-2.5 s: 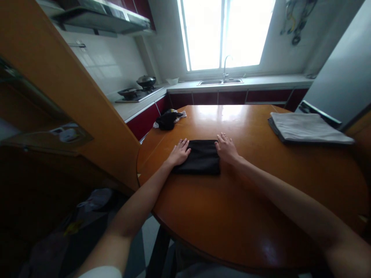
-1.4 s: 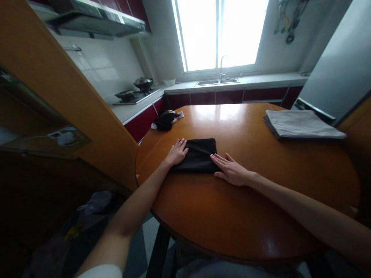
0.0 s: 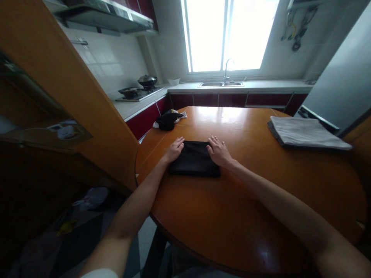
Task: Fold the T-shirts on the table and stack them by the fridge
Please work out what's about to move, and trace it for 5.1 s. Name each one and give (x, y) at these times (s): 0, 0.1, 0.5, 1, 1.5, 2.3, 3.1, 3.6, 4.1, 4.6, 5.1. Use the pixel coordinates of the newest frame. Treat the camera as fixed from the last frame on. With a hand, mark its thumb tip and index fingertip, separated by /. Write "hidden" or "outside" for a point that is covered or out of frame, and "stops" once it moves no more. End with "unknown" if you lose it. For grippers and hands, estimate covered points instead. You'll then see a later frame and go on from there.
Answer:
plain black folded T-shirt: (195, 158) (195, 158) (195, 159) (196, 159) (196, 158) (235, 136) (342, 111) (308, 129) (301, 131) stops
left hand: (184, 144)/(185, 139) (184, 145)/(186, 140) (180, 149)/(177, 152) (183, 153)/(179, 153) (184, 150)/(185, 142) (213, 134)/(218, 121) (306, 119)/(311, 95) (295, 125)/(285, 112) (285, 123)/(278, 114) (291, 120)/(287, 116) (287, 122)/(286, 116)
right hand: (208, 147)/(208, 140) (201, 155)/(201, 147) (217, 151)/(217, 149) (209, 152)/(216, 154) (211, 155)/(217, 154) (256, 142)/(254, 141) outside (319, 116)/(326, 116) (311, 120)/(315, 121) (302, 119)/(304, 117) (338, 123)/(334, 121)

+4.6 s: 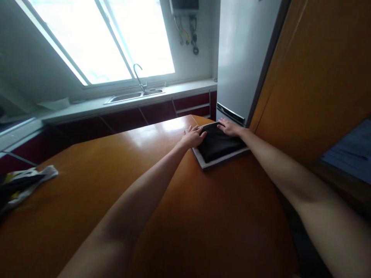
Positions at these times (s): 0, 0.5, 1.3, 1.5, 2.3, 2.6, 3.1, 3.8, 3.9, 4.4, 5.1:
black T-shirt with LIFE print: (13, 192) (13, 192) (13, 192) (13, 192) (13, 192) (13, 192) (10, 205) (1, 214) (9, 216) (50, 204) (34, 230)
left hand: (206, 132)/(203, 127) (200, 140)/(199, 131) (112, 210)/(115, 195) (109, 212)/(112, 197) (115, 218)/(118, 202) (72, 217)/(81, 203) (21, 238)/(21, 228) (33, 225)/(46, 211) (60, 223)/(74, 212) (26, 239)/(21, 227) (85, 220)/(83, 209)
right hand: (217, 125)/(219, 120) (241, 126)/(239, 122) (134, 203)/(131, 196) (135, 201)/(137, 187) (143, 200)/(149, 186) stops

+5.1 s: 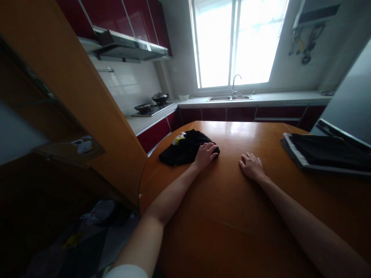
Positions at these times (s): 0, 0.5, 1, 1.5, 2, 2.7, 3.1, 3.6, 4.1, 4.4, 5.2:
black T-shirt with LIFE print: (187, 148) (189, 147) (186, 146) (211, 157) (207, 155) (232, 149) (235, 147) (231, 147) (232, 174) (230, 178) (230, 177)
crumpled white T-shirt: (170, 141) (170, 141) (170, 141) (170, 141) (180, 139) (174, 140) stops
left hand: (216, 153)/(217, 147) (203, 152)/(198, 144) (198, 145)/(199, 142) (207, 144)/(210, 140) (184, 144)/(185, 141) (191, 142)/(190, 137) (211, 149)/(212, 147) (196, 144)/(198, 143) (184, 186)/(187, 188) (189, 189)/(191, 187) (183, 157)/(185, 153)
right hand: (240, 161)/(242, 156) (240, 161)/(242, 156) (240, 161)/(242, 157) (251, 152)/(248, 148) (202, 172)/(200, 164) (258, 150)/(247, 148) (251, 153)/(252, 150) (265, 146)/(263, 146) (271, 224)/(269, 229) (263, 206)/(265, 210) (299, 181)/(295, 173)

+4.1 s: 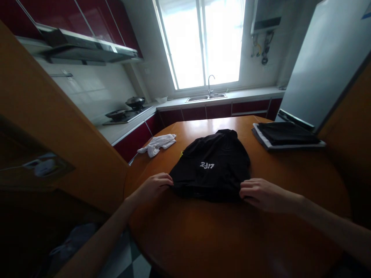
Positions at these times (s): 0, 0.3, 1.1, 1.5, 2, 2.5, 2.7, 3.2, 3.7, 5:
black T-shirt with LIFE print: (212, 165) (211, 170) (213, 169) (214, 169) (213, 168) (223, 198) (223, 198) (220, 192) (220, 185) (219, 177)
left hand: (170, 185)/(173, 187) (176, 187)/(178, 185) (167, 159)/(168, 155) (171, 174)/(173, 170) (178, 198)/(181, 198) (188, 220)/(191, 220) (187, 159)/(187, 161) (204, 149)/(201, 148) (202, 154)/(203, 153) (196, 132)/(192, 131)
right hand: (246, 198)/(245, 203) (240, 186)/(241, 189) (265, 161)/(262, 155) (261, 184)/(258, 183) (254, 197)/(248, 200) (279, 220)/(278, 221) (250, 156)/(251, 160) (224, 137)/(229, 141) (238, 121)/(238, 120) unknown

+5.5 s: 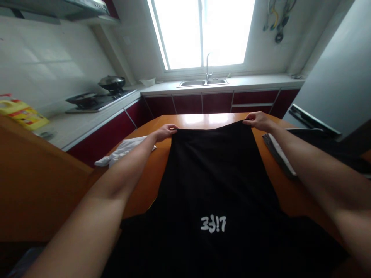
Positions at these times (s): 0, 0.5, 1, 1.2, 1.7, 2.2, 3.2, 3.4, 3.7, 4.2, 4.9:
black T-shirt with LIFE print: (214, 208) (214, 205) (214, 204) (214, 201) (212, 196) (212, 196) (212, 196) (212, 196) (212, 196) (212, 199) (216, 205)
left hand: (181, 131)/(179, 130) (175, 122)/(171, 122) (173, 126)/(172, 126) (179, 132)/(176, 132) (174, 131)/(174, 126) (174, 149)/(174, 140) (186, 136)/(179, 131) (188, 152)/(187, 141) (175, 202)/(183, 184) (133, 216)/(129, 206) (127, 229)/(133, 223)
right hand: (241, 123)/(246, 123) (252, 108)/(258, 110) (242, 117)/(244, 118) (238, 125)/(241, 125) (242, 122)/(243, 122) (235, 134)/(234, 129) (238, 126)/(243, 122) (245, 144)/(242, 135) (289, 189)/(281, 181) (316, 208)/(319, 209) (320, 209)/(322, 198)

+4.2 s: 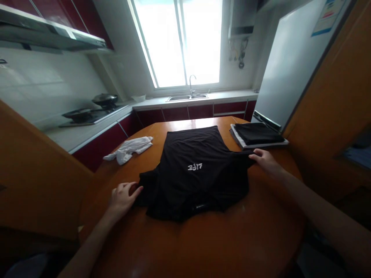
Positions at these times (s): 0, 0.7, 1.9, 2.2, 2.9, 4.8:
black T-shirt with LIFE print: (195, 170) (196, 170) (196, 178) (196, 178) (196, 176) (199, 182)
left hand: (138, 188)/(133, 186) (136, 190)/(140, 189) (183, 269)/(200, 231) (183, 202)/(193, 189) (182, 176)/(184, 166) (175, 135)/(171, 135)
right hand: (248, 158)/(251, 160) (256, 163)/(258, 158) (226, 266)/(208, 230) (233, 181)/(225, 173) (253, 174)/(254, 168) unknown

